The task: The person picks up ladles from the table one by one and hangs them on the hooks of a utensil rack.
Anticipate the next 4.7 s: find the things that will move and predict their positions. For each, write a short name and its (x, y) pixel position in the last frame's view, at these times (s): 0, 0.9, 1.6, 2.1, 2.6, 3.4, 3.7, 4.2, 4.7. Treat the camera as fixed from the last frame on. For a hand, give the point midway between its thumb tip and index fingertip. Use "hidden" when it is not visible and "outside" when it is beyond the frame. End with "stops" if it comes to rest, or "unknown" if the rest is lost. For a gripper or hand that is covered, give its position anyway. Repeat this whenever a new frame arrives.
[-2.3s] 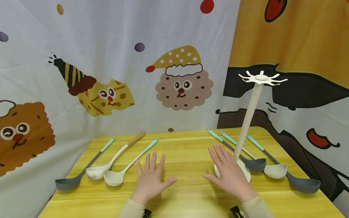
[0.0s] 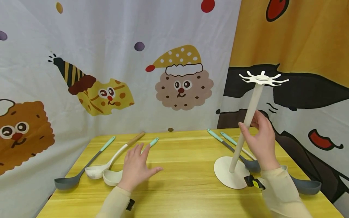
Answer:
white utensil rack: (246, 127) (241, 126) (224, 125) (204, 124) (192, 123) (185, 125) stops
left hand: (156, 157) (154, 156) (154, 154) (153, 152) (153, 150) (153, 149) (153, 149) (154, 150) (149, 153)
right hand: (247, 117) (241, 115) (223, 113) (202, 110) (189, 109) (181, 112) stops

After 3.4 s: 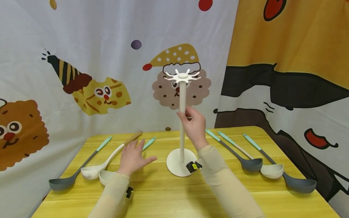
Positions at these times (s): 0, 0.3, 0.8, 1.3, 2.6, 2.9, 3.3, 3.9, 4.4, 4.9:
white ladle with mint handle: (115, 173) (115, 173) (115, 173) (115, 173) (135, 157) (135, 156) (135, 156) (134, 158) (135, 158) (138, 155)
left hand: (150, 149) (150, 149) (151, 150) (146, 153) (134, 160) (135, 160) (134, 158) (135, 158) (136, 158) (142, 154)

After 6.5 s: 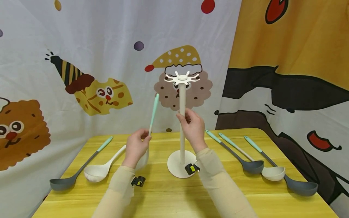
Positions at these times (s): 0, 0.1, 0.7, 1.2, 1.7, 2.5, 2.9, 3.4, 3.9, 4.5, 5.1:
white ladle with mint handle: (150, 133) (150, 131) (150, 125) (152, 122) (155, 120) (158, 116) (160, 115) (162, 114) (165, 114) (169, 116) (171, 116)
left hand: (152, 135) (152, 134) (153, 128) (155, 125) (158, 123) (161, 120) (163, 118) (165, 117) (169, 118) (172, 120) (174, 120)

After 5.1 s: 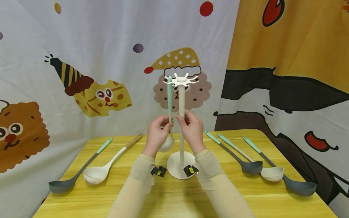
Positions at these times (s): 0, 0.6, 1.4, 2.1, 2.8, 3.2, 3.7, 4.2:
left hand: (173, 122) (175, 123) (171, 126) (170, 132) (164, 136) (162, 142) (154, 144) unknown

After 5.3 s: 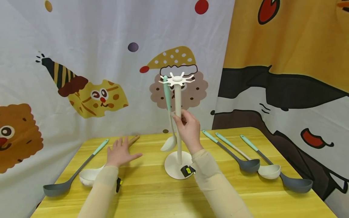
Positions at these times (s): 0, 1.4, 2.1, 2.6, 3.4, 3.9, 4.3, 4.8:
white ladle with wooden handle: (104, 167) (111, 159) (111, 158) (111, 158) (112, 159) (117, 156) (120, 154) (124, 151)
left hand: (134, 145) (121, 152) (117, 156) (117, 156) (118, 157) (123, 153) (126, 151) (129, 147)

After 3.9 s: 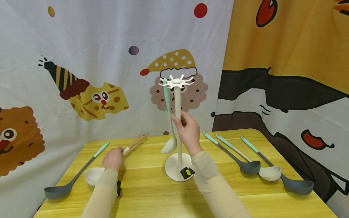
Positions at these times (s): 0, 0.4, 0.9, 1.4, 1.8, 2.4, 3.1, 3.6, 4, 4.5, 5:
white ladle with wooden handle: (117, 157) (120, 155) (125, 153) (128, 150) (131, 147) (135, 144) (136, 140) (139, 137) (141, 135) (143, 132) (144, 129)
left hand: (123, 155) (126, 153) (130, 149) (133, 147) (134, 145) (138, 142) (139, 140) (141, 138) (143, 136) (145, 134) (147, 132)

